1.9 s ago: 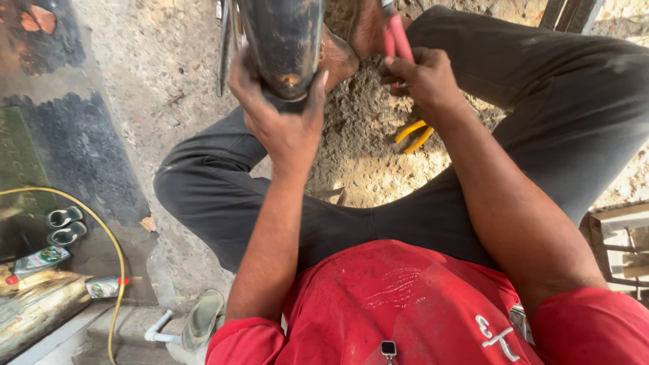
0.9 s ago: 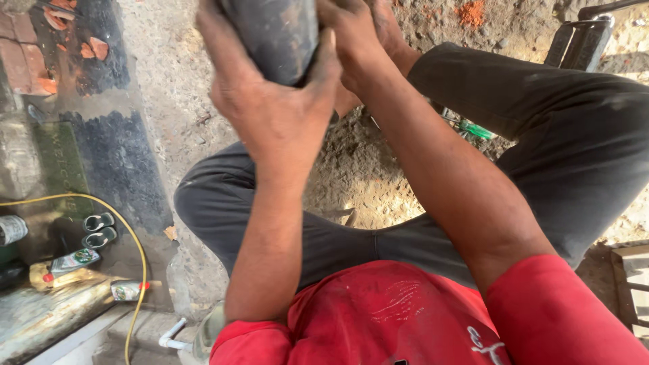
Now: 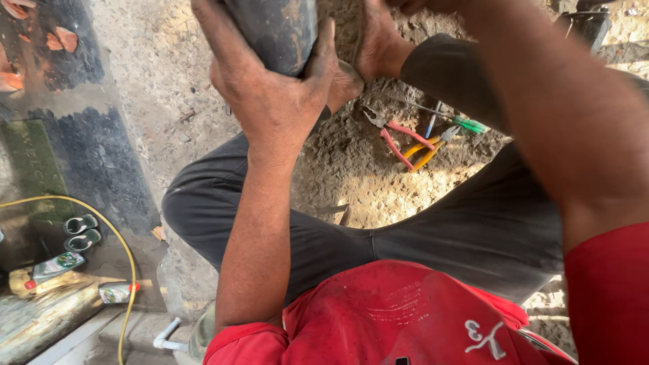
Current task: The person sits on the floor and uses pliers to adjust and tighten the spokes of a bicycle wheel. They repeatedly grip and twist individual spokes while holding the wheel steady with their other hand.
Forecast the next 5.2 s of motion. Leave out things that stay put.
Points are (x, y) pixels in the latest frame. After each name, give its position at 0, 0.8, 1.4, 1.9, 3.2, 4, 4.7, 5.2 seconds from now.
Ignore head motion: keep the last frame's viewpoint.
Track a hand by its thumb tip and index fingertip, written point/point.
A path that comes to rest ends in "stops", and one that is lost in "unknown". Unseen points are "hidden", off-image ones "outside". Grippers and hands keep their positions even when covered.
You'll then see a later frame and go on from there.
red-handled pliers: (393, 134) (393, 134) hidden hidden (406, 146) hidden hidden hidden
bicycle wheel with black mudguard: (274, 30) (302, 46) (319, 55) (328, 50) (321, 51) (313, 53) (314, 55) (318, 47)
right hand: outside/(325, 9) (384, 6)/(368, 25) (358, 111)/(366, 111) (370, 104)/(377, 104) (390, 153)/(406, 144) (386, 156)/(400, 146) (391, 148)/(405, 139) (391, 148)/(398, 138)

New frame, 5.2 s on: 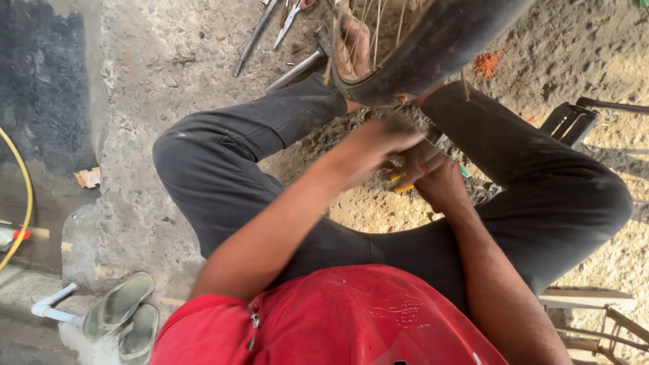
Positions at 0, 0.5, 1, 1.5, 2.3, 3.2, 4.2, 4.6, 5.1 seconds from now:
red-handled pliers: hidden (406, 168) (395, 169) (365, 133) (350, 134) (341, 133) (334, 136) (329, 135) (335, 136)
bicycle wheel with black mudguard: (416, 43) (421, 38) (426, 48) (437, 41) (443, 42) stops
left hand: (419, 126)/(427, 139) (330, 66)/(355, 90) (324, 56)/(361, 74) (324, 68)/(356, 62) (347, 104)/(369, 104) (350, 117)/(371, 121) (362, 118)/(364, 127) (344, 115)/(359, 125) (343, 118)/(368, 122)
right hand: (410, 161)/(416, 154) (402, 181)/(409, 168) (381, 209)/(380, 207) (345, 180)/(357, 153) (330, 182)/(331, 175) (331, 194)/(322, 178) (317, 194)/(315, 188) (312, 198)/(316, 190) (318, 201)/(314, 182)

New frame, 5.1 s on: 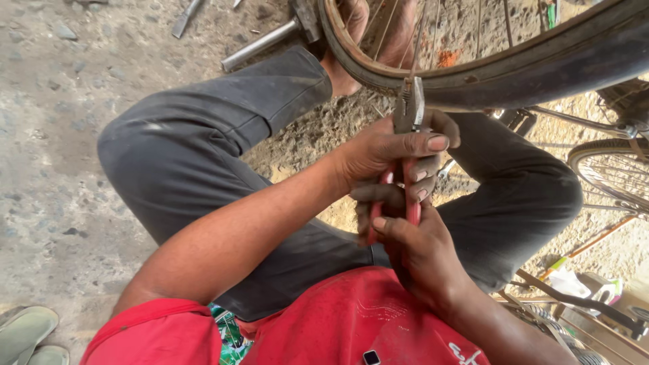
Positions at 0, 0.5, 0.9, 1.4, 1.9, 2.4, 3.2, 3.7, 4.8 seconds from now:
red-handled pliers: (406, 152) (409, 148) (403, 150) (419, 158) (468, 175) (467, 161) (469, 160) (462, 159) (484, 155)
bicycle wheel with black mudguard: (472, 49) (472, 49) (472, 49) (472, 49) (497, 37) (491, 14) (498, 31) (506, 40) (507, 54)
left hand: (438, 139)/(447, 141) (446, 137)/(434, 145) (424, 100)/(433, 118) (424, 92)/(425, 98) (463, 102)/(456, 103) (459, 80)/(456, 84) (474, 74)/(465, 78) (483, 79)/(468, 82) (481, 78)/(472, 80)
right hand: (381, 225)/(362, 199) (386, 230)/(394, 234) (394, 223)/(393, 228) (413, 223)/(406, 222) (478, 227)/(464, 219) (472, 216)/(461, 207) (473, 215)/(464, 206) (454, 214)/(443, 193) (469, 195)/(488, 166)

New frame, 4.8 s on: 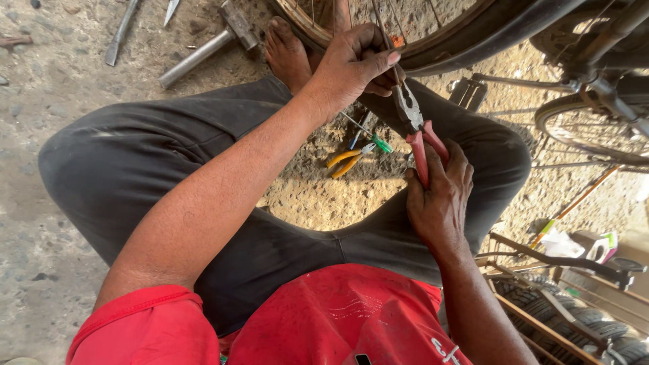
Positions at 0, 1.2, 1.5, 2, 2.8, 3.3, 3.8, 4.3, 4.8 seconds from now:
red-handled pliers: (420, 132) (424, 130) (421, 130) (391, 138) (419, 132) (392, 151) (421, 131) (399, 144) (404, 142)
bicycle wheel with black mudguard: (421, 28) (424, 28) (429, 27) (426, 27) (434, 33) (438, 31) stops
right hand: (413, 174)/(425, 142) (428, 177)/(431, 135) (422, 174)/(426, 142) (385, 187)/(377, 173) (411, 176)/(424, 144) (397, 208)/(371, 179) (422, 176)/(426, 138) (396, 207)/(386, 179) (392, 188)/(393, 158)

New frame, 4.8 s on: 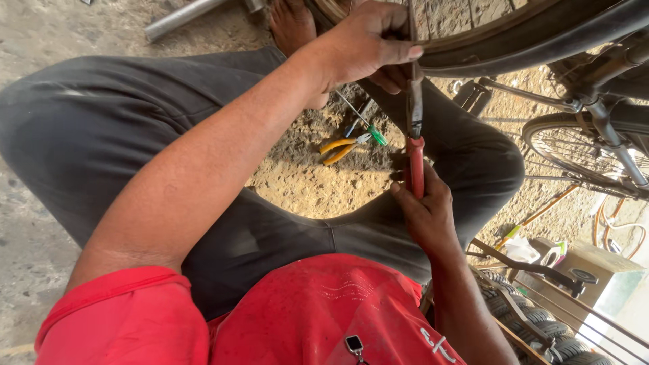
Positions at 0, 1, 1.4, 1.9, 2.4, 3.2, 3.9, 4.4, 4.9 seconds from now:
red-handled pliers: (415, 140) (409, 137) (423, 133) (404, 146) (424, 131) (407, 139) (415, 133) (421, 135) (400, 148)
left hand: (419, 47)/(412, 50) (413, 46)/(406, 48) (415, 45)/(409, 50) (409, 49)/(403, 51) (418, 45)/(412, 50) (411, 47)/(399, 52) (421, 47)/(413, 52) (419, 44)/(415, 50) (410, 53)/(400, 54)
right hand: (395, 186)/(400, 156) (386, 189)/(384, 159) (411, 176)/(429, 140) (396, 214)/(395, 194) (410, 175)/(426, 138) (397, 208)/(403, 187) (403, 179)/(414, 145) (409, 180)/(423, 147) (405, 220)/(402, 200)

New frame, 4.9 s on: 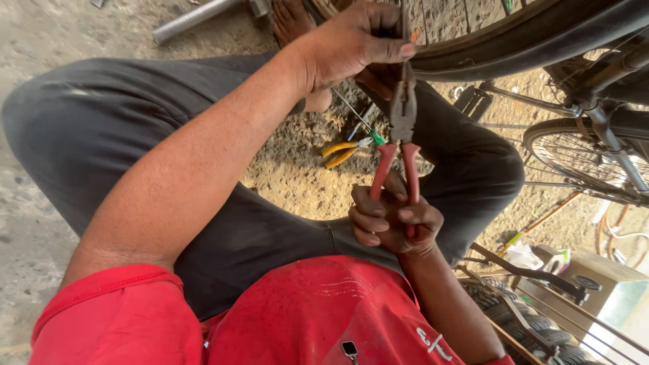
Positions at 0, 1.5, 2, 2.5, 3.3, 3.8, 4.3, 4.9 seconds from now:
red-handled pliers: (400, 145) (515, 79) (481, 101) (516, 86) (523, 82) (476, 97) (335, 177) (335, 177)
bicycle wheel with black mudguard: (472, 30) (447, 20) (438, 15) (437, 17) (438, 18) (439, 38) outside outside
left hand: (409, 53)/(399, 54) (419, 50)/(417, 50) (413, 48)/(414, 49) (415, 46)/(415, 51) (415, 48)/(414, 51) (417, 54)/(408, 58) (317, 67)/(299, 43) (168, 168)/(94, 138)
right hand: (405, 216)/(402, 197) (539, 131)/(540, 109) (498, 147)/(479, 145) (527, 133)/(538, 103) (540, 124)/(544, 103) (461, 148)/(461, 145) (388, 183)/(393, 173) (524, 157)/(526, 122)

